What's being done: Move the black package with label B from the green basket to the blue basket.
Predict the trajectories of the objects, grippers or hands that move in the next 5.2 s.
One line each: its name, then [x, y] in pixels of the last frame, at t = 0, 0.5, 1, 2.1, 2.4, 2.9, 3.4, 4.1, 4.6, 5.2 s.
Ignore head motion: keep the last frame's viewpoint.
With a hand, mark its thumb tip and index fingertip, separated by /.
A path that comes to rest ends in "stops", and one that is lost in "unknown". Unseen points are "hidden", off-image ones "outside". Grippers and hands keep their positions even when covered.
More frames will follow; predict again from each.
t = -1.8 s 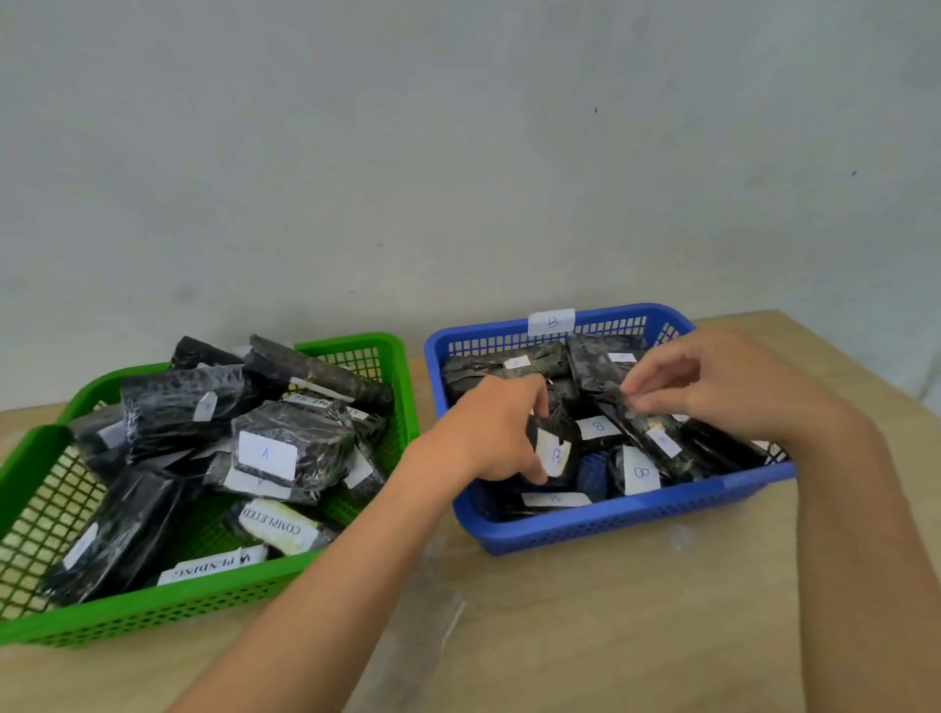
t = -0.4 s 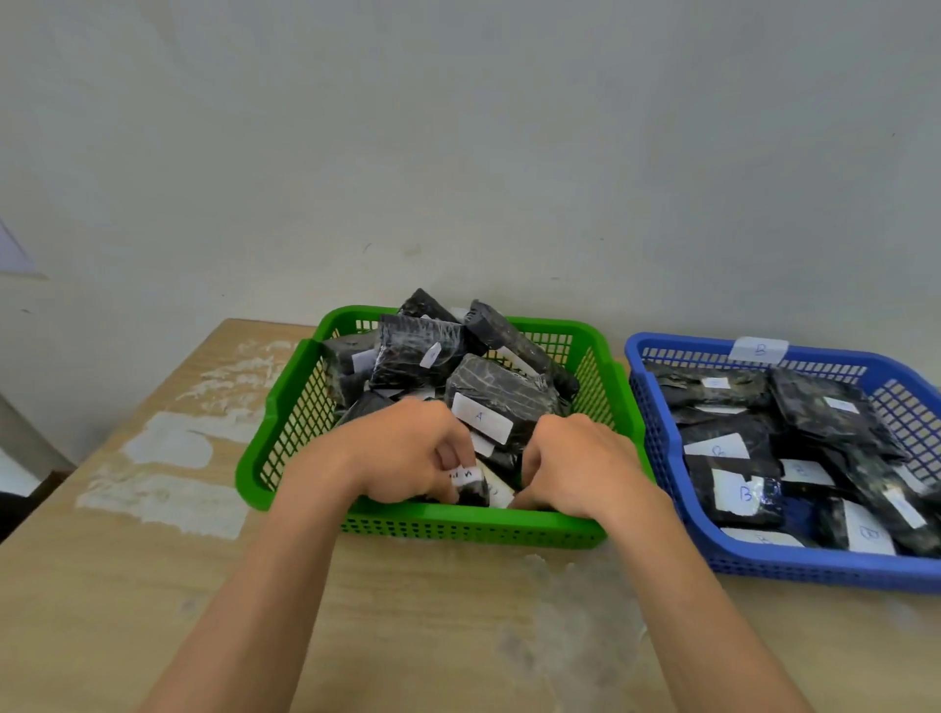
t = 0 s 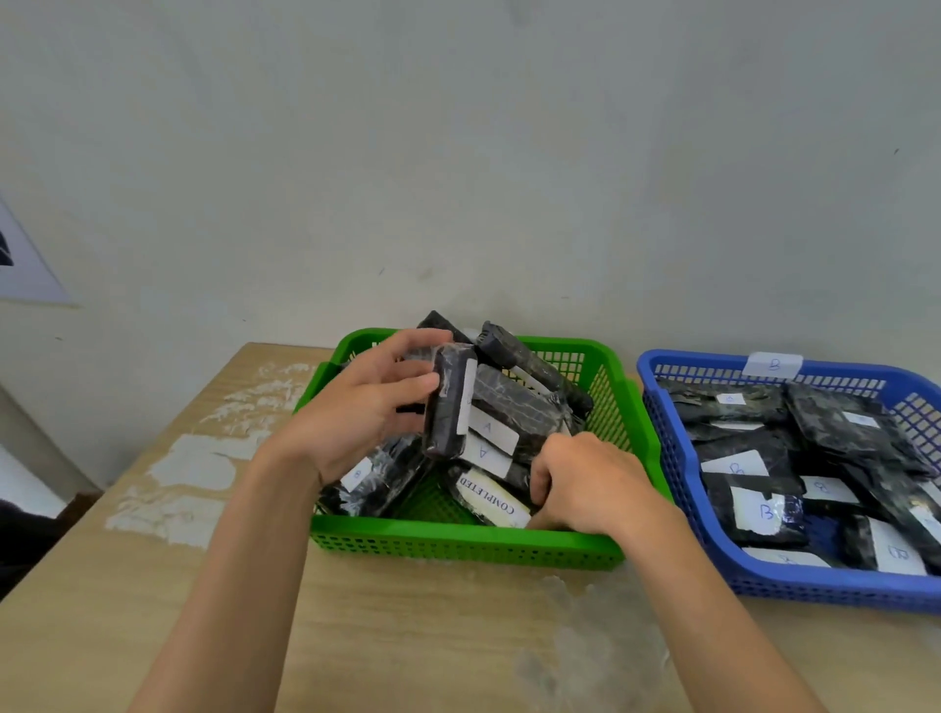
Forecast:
small black package labelled B and PENDING: [450, 400] [426, 366] [415, 365] [749, 390] [779, 468] [755, 455] stops
black package labelled B and COMPLETED: [488, 497] [517, 459] [519, 392] [786, 521] [766, 533] stops
large black package labelled B and EXCLUDED: [375, 478] [375, 478] [375, 478] [375, 478] [375, 478] [375, 478] [404, 453] [316, 356] [340, 346] [302, 324]
slim black package labelled A: [574, 459] [574, 459] [574, 459] [574, 459] [574, 459] [574, 459] [574, 459] [574, 459] [437, 485] [458, 476]
wide black package labelled A: [512, 413] [512, 413] [512, 413] [512, 413] [512, 413] [512, 413] [495, 416] [474, 422] [522, 452] [522, 452]
left hand: [434, 380]/[456, 343] [406, 343]/[439, 332] [404, 337]/[434, 332] [769, 359]/[784, 356] [810, 437]/[807, 434] [686, 388]/[687, 379] [418, 519]/[384, 423] [281, 337]/[348, 340] [358, 397]/[309, 292] [320, 373]/[271, 288]
right hand: [517, 526]/[529, 497] [549, 452]/[552, 447] [569, 417]/[571, 389] [821, 484]/[820, 472] [856, 480]/[856, 465] [822, 461]/[831, 457] [503, 457]/[501, 442] [440, 451]/[434, 414] [425, 496]/[385, 447] [435, 508]/[462, 459]

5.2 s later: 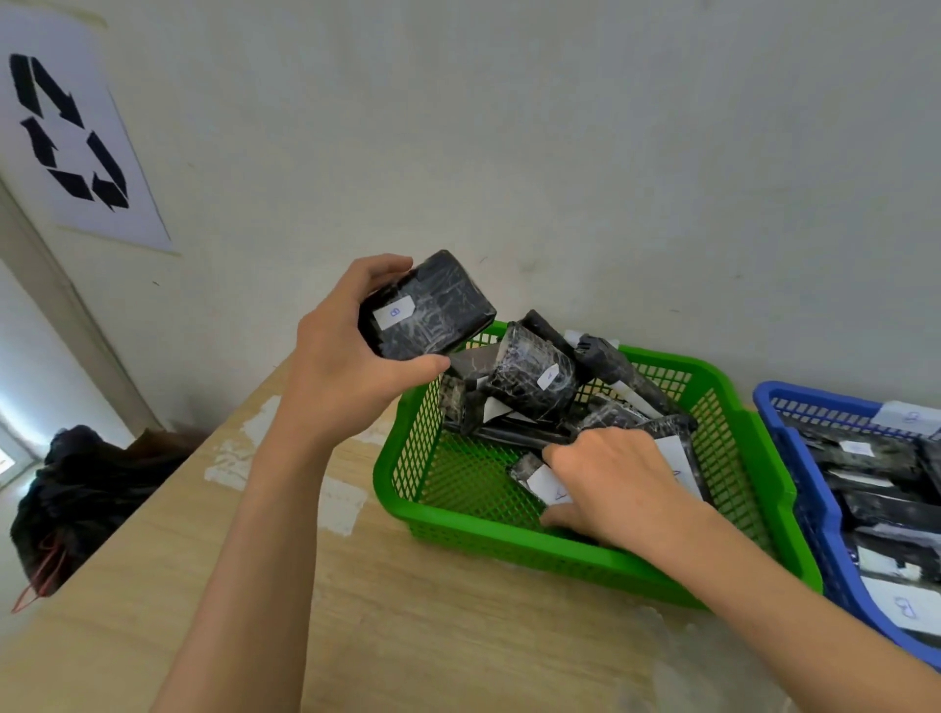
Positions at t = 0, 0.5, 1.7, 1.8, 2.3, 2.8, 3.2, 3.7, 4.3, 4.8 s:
large black package labelled B and EXCLUDED: [428, 307] [425, 302] [419, 308] [419, 310] [496, 342] outside outside outside outside outside
slim black package labelled A: [543, 482] [563, 489] [559, 534] [559, 534] [559, 534] [559, 534] [559, 534] hidden hidden hidden
shiny black package with small A tag: [532, 370] [532, 370] [512, 420] [486, 469] [477, 482] stops
left hand: [444, 361]/[408, 267] [442, 356]/[408, 262] [435, 363]/[405, 272] [436, 362]/[406, 273] [501, 403]/[486, 302] [787, 558]/[778, 452] [874, 486]/[876, 449] [897, 498]/[855, 435] [912, 508]/[858, 444] outside/[920, 435]
right hand: [528, 515]/[558, 467] [564, 475]/[550, 467] [486, 472]/[474, 377] [473, 512]/[435, 434] [575, 354]/[560, 345] outside outside outside outside outside

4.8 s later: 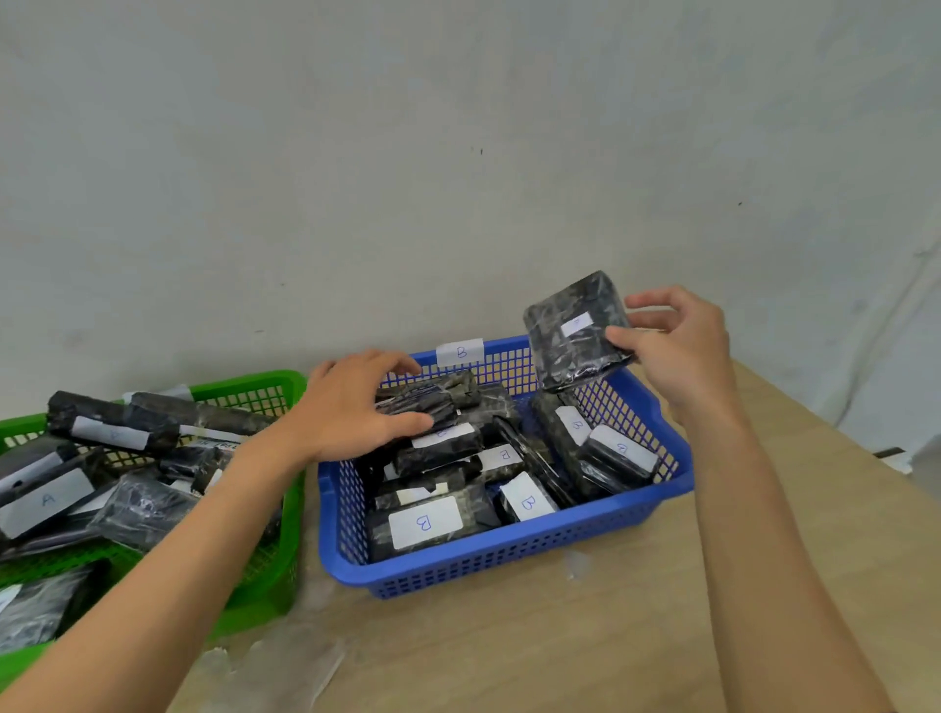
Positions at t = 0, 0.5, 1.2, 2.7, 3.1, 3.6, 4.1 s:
square black package with small B tag: [578, 331] [550, 348] [490, 316] [563, 400] [536, 403] [545, 401] [547, 403]
long black package labelled B: [570, 434] [570, 434] [545, 415] [605, 379] [577, 386] [587, 383] [591, 387]
short thick black package labelled B: [619, 454] [619, 454] hidden [665, 443] [631, 453] [639, 447] [636, 446]
left hand: [432, 419]/[422, 372] [552, 411]/[534, 307] [520, 367]/[472, 277] [564, 457]/[561, 362] [520, 462]/[514, 384] [555, 436]/[550, 378] [512, 453]/[540, 454]
right hand: [605, 334]/[624, 308] [568, 339]/[582, 341] [565, 451]/[557, 394] [596, 402]/[601, 345] [567, 417]/[575, 356] [574, 398]/[589, 354] [576, 397]/[594, 361]

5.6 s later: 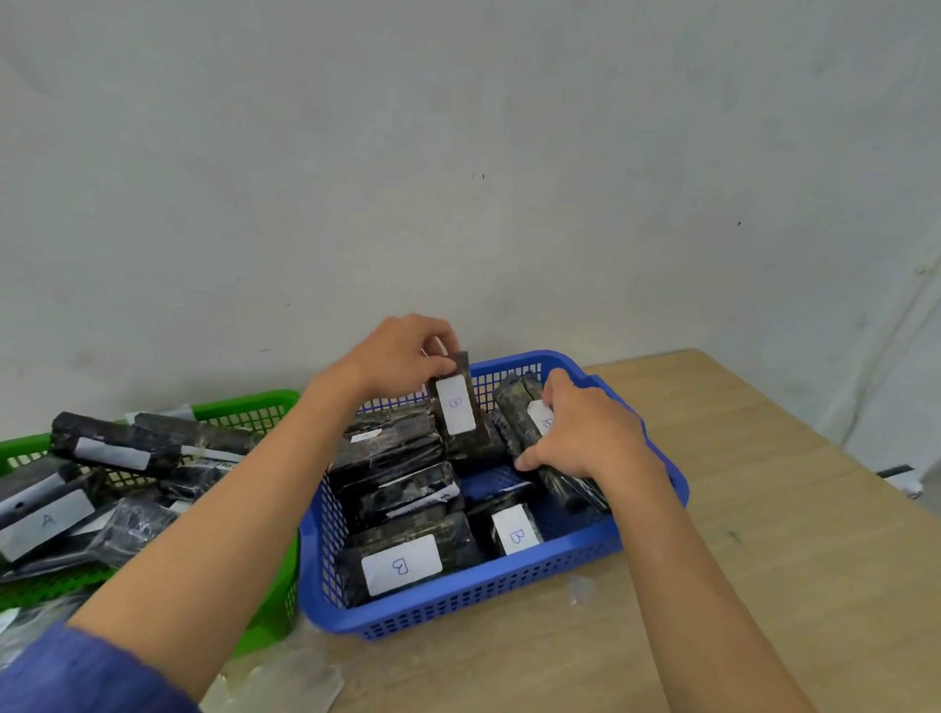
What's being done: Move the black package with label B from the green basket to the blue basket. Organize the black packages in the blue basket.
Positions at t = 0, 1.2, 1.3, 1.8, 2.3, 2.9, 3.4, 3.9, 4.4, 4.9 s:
square black package with small B tag: [482, 441] [552, 439] [558, 439] [561, 439] hidden hidden hidden hidden [540, 440] [540, 440]
long black package labelled B: [529, 419] [570, 422] [586, 402] [572, 382] [540, 404] [552, 413] [561, 421] [554, 403] [525, 389] [511, 396]
short thick black package labelled B: hidden [648, 460] [667, 453] hidden hidden [590, 418] [625, 406] [649, 410] [624, 409] [595, 458]
flat black package labelled B: [456, 401] [365, 447] stops
left hand: [447, 363]/[455, 358] [541, 452]/[511, 426] [551, 463]/[551, 410] [553, 462]/[567, 420] [518, 413]/[534, 403] [610, 460]/[587, 407] [554, 456]/[549, 413] [589, 422]/[516, 376] [503, 414]/[519, 368] [546, 481]/[527, 455]
right hand: [514, 463]/[549, 387] [594, 424]/[602, 386] [606, 409]/[620, 381] [600, 386]/[603, 372] [534, 426]/[551, 417] [572, 332]/[562, 367] [626, 397]/[624, 380] [650, 409]/[638, 382] [635, 436]/[617, 391] [617, 472]/[585, 440]

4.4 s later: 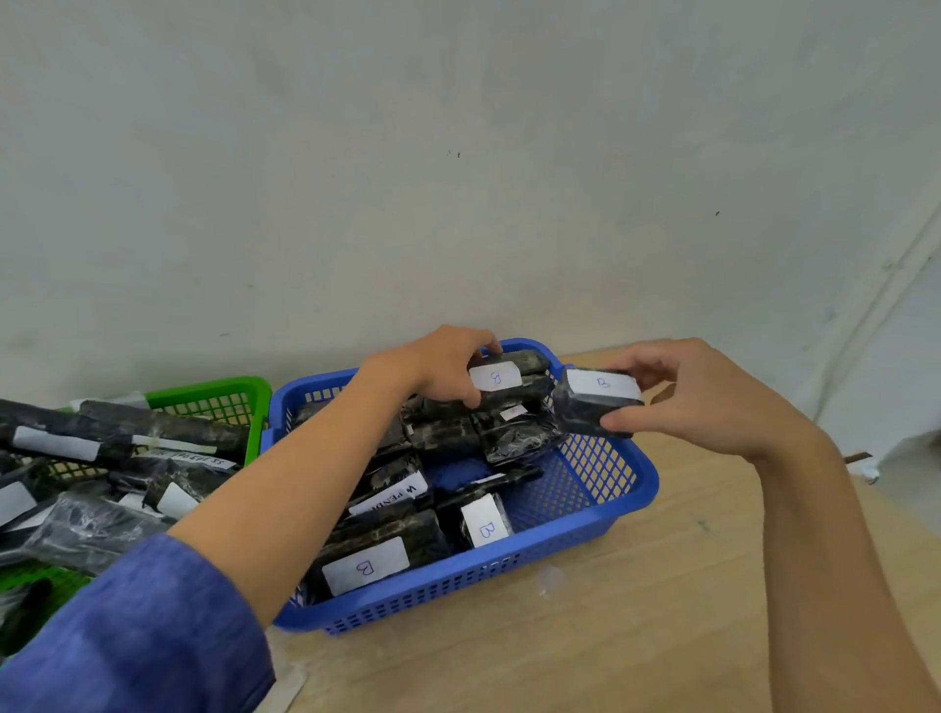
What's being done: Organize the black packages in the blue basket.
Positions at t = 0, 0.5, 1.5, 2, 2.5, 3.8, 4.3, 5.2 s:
large black package labelled B and EXCLUDED: [377, 435] [377, 435] [377, 435] [377, 435] [377, 435] [377, 435] [364, 448] [447, 453]
short thick black package labelled B: [597, 400] [567, 449] [590, 407] [545, 461] [537, 474] [540, 462] [540, 462] hidden
flat black package labelled B: [323, 439] [323, 439] [323, 439] [323, 439] [324, 459] [373, 409] [533, 354] [509, 407]
left hand: [476, 403]/[494, 356] [517, 472]/[499, 445] [528, 416]/[531, 391] [449, 404]/[458, 378] [361, 470]/[360, 410] [358, 392]/[357, 377] [372, 477]/[379, 414] [458, 435]/[445, 410]
right hand: [608, 427]/[591, 381] [589, 463]/[558, 430] [613, 434]/[593, 392] [573, 478]/[558, 451] [547, 477]/[538, 449] [498, 443]/[496, 408] [528, 397]/[539, 349] [496, 445]/[535, 414]

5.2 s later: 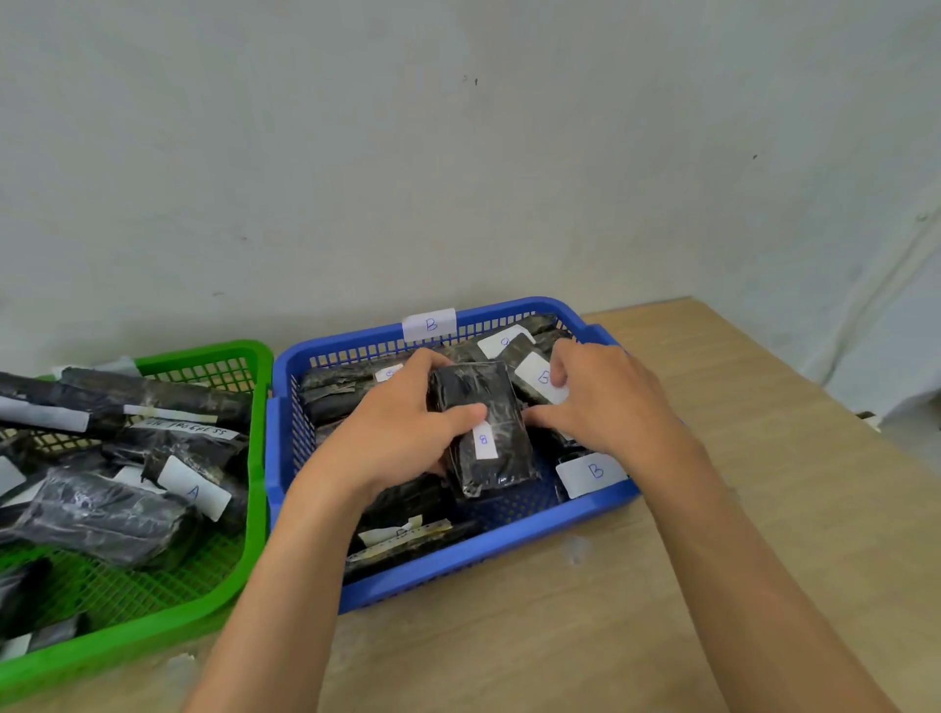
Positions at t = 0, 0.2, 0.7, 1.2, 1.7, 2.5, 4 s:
small black package labelled B and PENDING: [415, 472] [415, 472] [415, 472] [415, 472] [414, 460] [274, 313] [290, 330]
black package labelled B and COMPLETED: [409, 545] [409, 545] [409, 545] [409, 545] [409, 545] [409, 545] [445, 344]
large black package labelled B and EXCLUDED: [482, 426] [482, 427] [477, 452] [472, 462] [477, 464] [460, 454] [505, 469]
black package with yellow-edged B label: [397, 515] [397, 515] [397, 515] [397, 515] [373, 512] [303, 366] [332, 363]
left hand: [482, 403]/[466, 375] [478, 402]/[464, 379] [459, 433]/[468, 383] [430, 505]/[448, 406] [402, 468]/[424, 425] [328, 353]/[295, 283] [343, 328]/[305, 303]
right hand: [518, 412]/[560, 379] [521, 411]/[500, 344] [497, 497]/[462, 390] [510, 490]/[449, 413] [470, 505]/[438, 412] [425, 475]/[421, 437] [468, 372]/[458, 341]

